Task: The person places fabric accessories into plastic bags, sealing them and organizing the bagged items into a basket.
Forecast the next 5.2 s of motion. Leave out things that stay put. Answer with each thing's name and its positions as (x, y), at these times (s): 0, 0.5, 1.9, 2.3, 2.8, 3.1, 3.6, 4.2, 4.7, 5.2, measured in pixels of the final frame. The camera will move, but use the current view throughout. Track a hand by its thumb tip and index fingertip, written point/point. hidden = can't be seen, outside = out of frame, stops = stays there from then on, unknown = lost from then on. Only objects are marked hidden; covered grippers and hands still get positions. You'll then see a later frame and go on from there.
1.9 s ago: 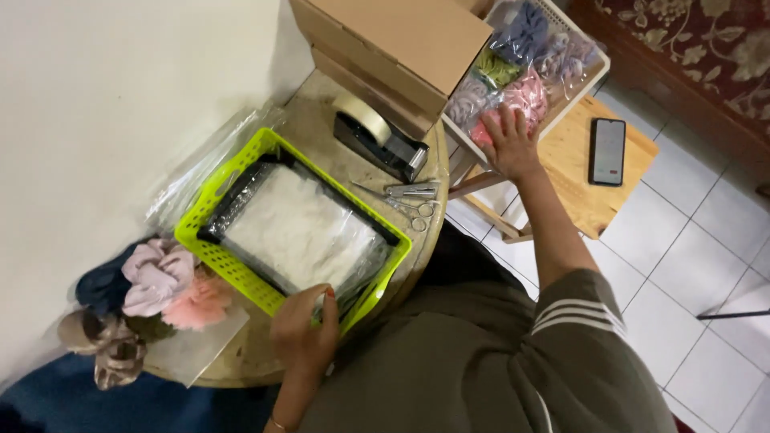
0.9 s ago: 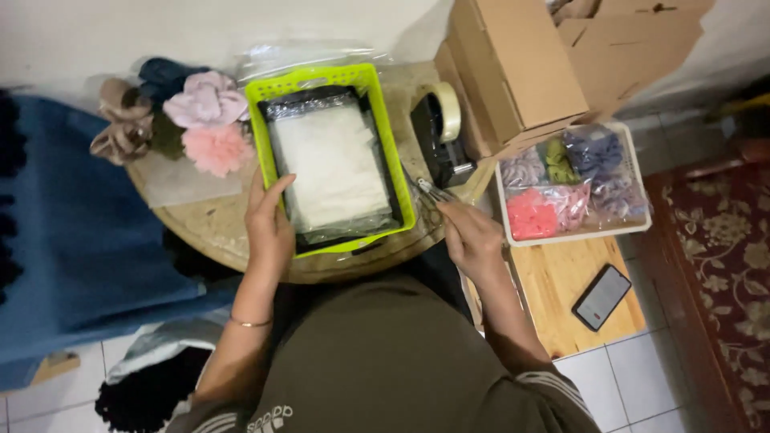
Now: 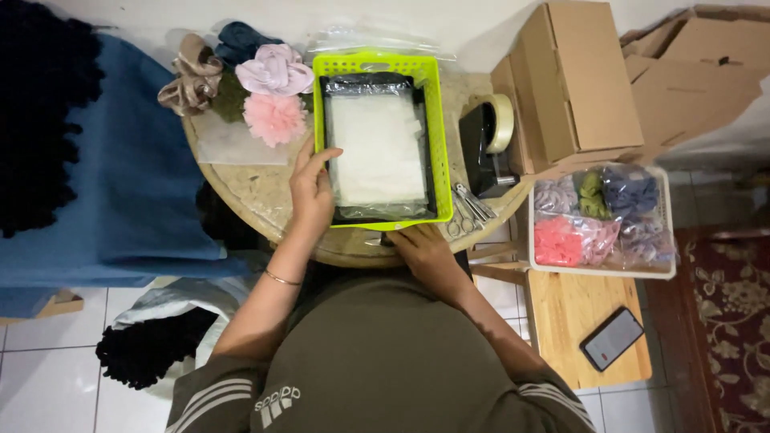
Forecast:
pale pink satin scrunchie: (276, 71) (276, 71) (394, 120) (395, 141) (389, 145) (381, 159) (382, 171) (383, 171) (384, 177) (378, 168)
small black thread snips: (384, 241) (416, 237) (424, 130) (424, 140) (434, 154) (420, 165) (398, 183) (407, 187) hidden hidden
left hand: (319, 171)/(340, 153) (315, 158)/(309, 127) (403, 150)/(384, 145) (389, 141)/(384, 101) (391, 155)/(386, 112) (385, 174)/(384, 126) (393, 192)/(389, 142) (380, 195)/(388, 144) (376, 200)/(392, 145) (377, 169)/(391, 150)
right hand: (396, 243)/(389, 235) (409, 240)/(402, 236) (403, 128)/(420, 102) (404, 140)/(410, 122) (421, 152)/(420, 129) (418, 173)/(398, 160) (397, 178)/(382, 167) (393, 183)/(382, 174) (407, 181)/(392, 166) (420, 189)/(406, 175)

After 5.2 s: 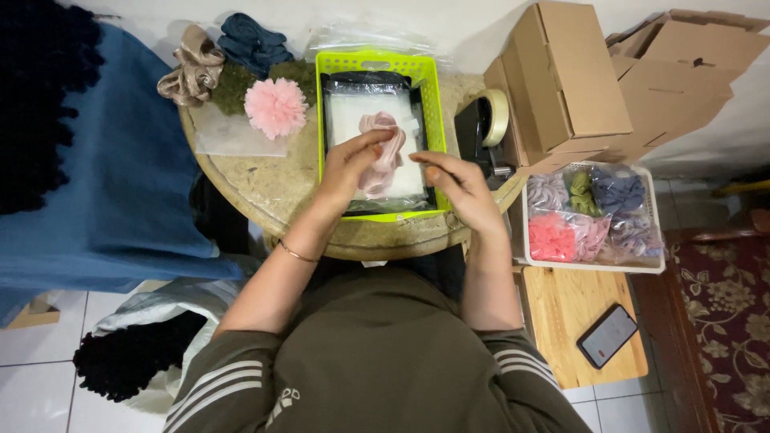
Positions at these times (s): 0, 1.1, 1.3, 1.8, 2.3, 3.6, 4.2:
pale pink satin scrunchie: (380, 154) (388, 147) (401, 151) (391, 149) (392, 154) (400, 155) (399, 164)
small black thread snips: hidden hidden hidden (421, 169) (423, 170) hidden (420, 189)
left hand: (381, 149)/(394, 132) (380, 172)/(362, 105) (392, 179)/(380, 112) (382, 166)/(376, 114) (383, 164)/(381, 116) (389, 175)/(386, 121) (386, 187)/(398, 130)
right hand: (425, 166)/(411, 153) (417, 160)/(409, 151) (413, 162)/(399, 151) (409, 166)/(406, 150) (411, 162)/(404, 148) (409, 171)/(401, 166) (405, 185)/(392, 173)

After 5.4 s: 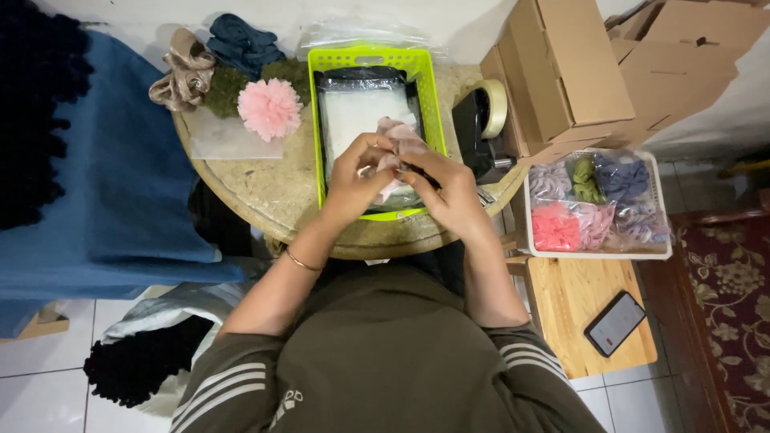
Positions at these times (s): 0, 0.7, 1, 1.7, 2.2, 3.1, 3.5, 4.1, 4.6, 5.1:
pale pink satin scrunchie: (396, 152) (390, 153) (391, 151) (394, 160) (395, 150) (376, 166) (388, 167) (392, 168) (390, 164) (388, 157)
small black thread snips: (420, 174) (415, 169) (413, 168) (423, 173) (428, 166) (400, 188) (421, 195) (424, 185) (420, 189) (430, 185)
left hand: (392, 170)/(390, 146) (390, 176)/(394, 134) (389, 178)/(393, 134) (380, 174)/(376, 119) (378, 173)/(374, 119) (366, 168)/(371, 114) (385, 186)/(383, 120) (389, 190)/(383, 122) (388, 172)/(381, 113) (390, 186)/(390, 123)
right hand: (405, 170)/(396, 155) (404, 161)/(399, 156) (397, 161)/(397, 148) (408, 164)/(399, 152) (403, 160)/(422, 134) (381, 187)/(381, 177) (401, 191)/(388, 173) (407, 179)/(402, 169) (401, 186)/(393, 171) (409, 180)/(403, 169)

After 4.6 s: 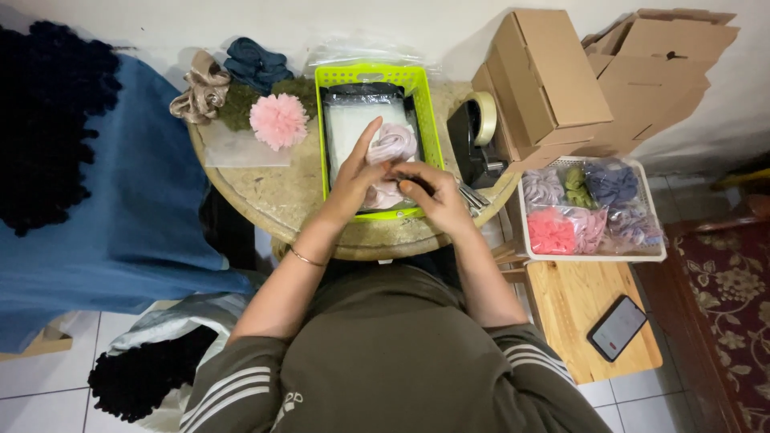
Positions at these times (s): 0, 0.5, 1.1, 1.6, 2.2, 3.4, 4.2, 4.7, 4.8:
left hand: (388, 167)/(380, 114) (390, 182)/(389, 123) (393, 176)/(386, 123) (391, 182)/(385, 121) (397, 178)/(386, 122) (390, 184)/(381, 119) (395, 183)/(382, 123) (394, 171)/(382, 120) (390, 178)/(384, 124)

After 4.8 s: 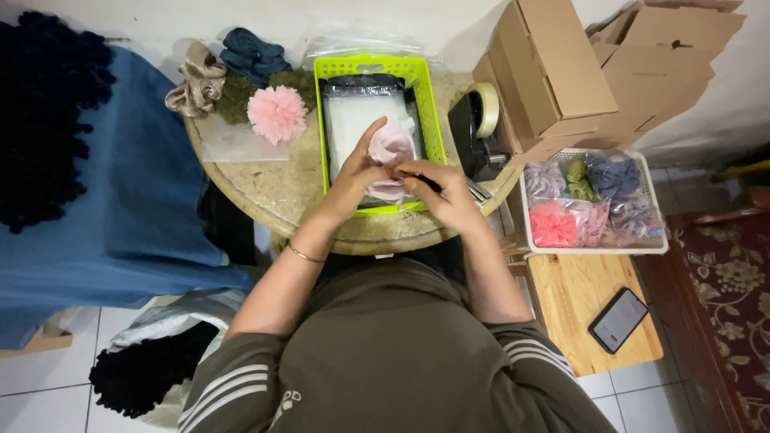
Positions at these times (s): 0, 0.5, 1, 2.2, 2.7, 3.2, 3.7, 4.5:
small black thread snips: (421, 179) (434, 169) (426, 180) (447, 169) (438, 176) (418, 190) (425, 182) (424, 185)
left hand: (390, 173)/(383, 116) (394, 182)/(390, 119) (397, 187)/(393, 119) (384, 186)/(388, 120) (388, 184)/(388, 119) (389, 174)/(380, 114) (391, 168)/(383, 118) (391, 185)/(385, 116)
right hand: (404, 177)/(396, 167) (414, 163)/(404, 152) (409, 175)/(403, 167) (429, 162)/(423, 150) (418, 166)/(409, 161) (399, 190)/(394, 176) (408, 180)/(401, 168) (404, 186)/(401, 170)

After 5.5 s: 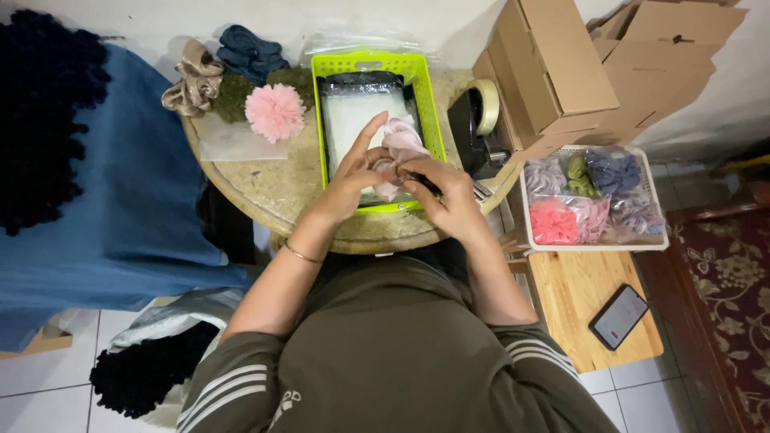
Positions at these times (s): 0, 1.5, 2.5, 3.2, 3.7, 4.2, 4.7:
left hand: (385, 182)/(384, 116) (379, 157)/(376, 113) (389, 177)/(385, 115) (396, 179)/(386, 123) (391, 181)/(389, 121) (396, 180)/(380, 117) (387, 165)/(374, 113)
right hand: (404, 180)/(401, 165) (395, 193)/(394, 179) (402, 176)/(403, 162) (413, 172)/(406, 166) (411, 164)/(406, 158) (398, 177)/(397, 161) (402, 185)/(397, 168)

